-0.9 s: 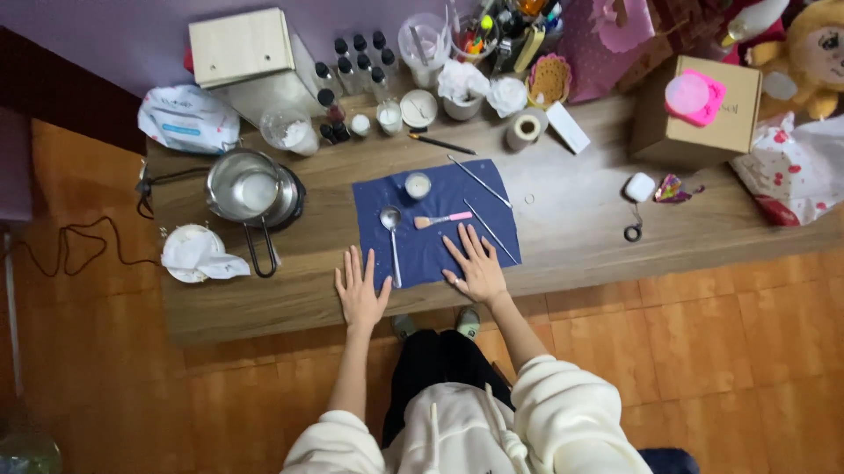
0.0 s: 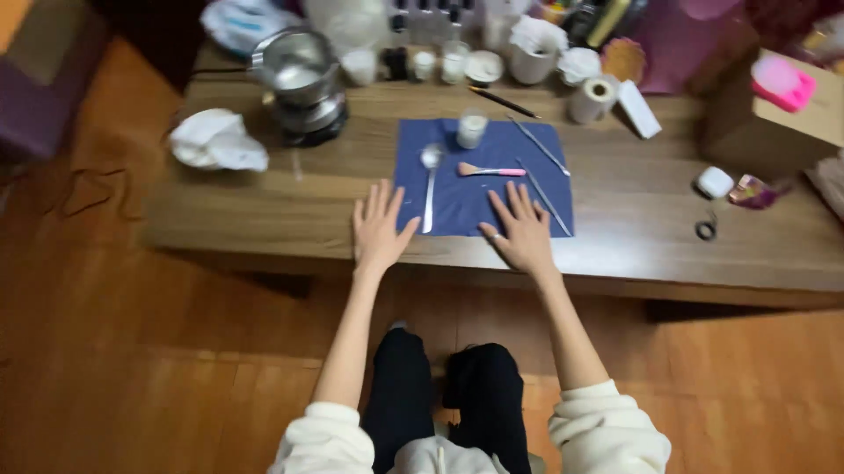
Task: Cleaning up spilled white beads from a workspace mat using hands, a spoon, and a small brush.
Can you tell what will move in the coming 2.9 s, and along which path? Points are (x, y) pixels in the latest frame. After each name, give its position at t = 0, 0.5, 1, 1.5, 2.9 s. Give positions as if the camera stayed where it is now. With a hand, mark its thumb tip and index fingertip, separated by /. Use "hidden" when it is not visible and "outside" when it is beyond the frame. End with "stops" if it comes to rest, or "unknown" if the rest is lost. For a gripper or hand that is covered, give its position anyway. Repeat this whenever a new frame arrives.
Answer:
left hand: (418, 218)/(401, 190) (420, 220)/(404, 188) (418, 224)/(402, 193) (417, 195)/(398, 184) (405, 202)/(394, 183)

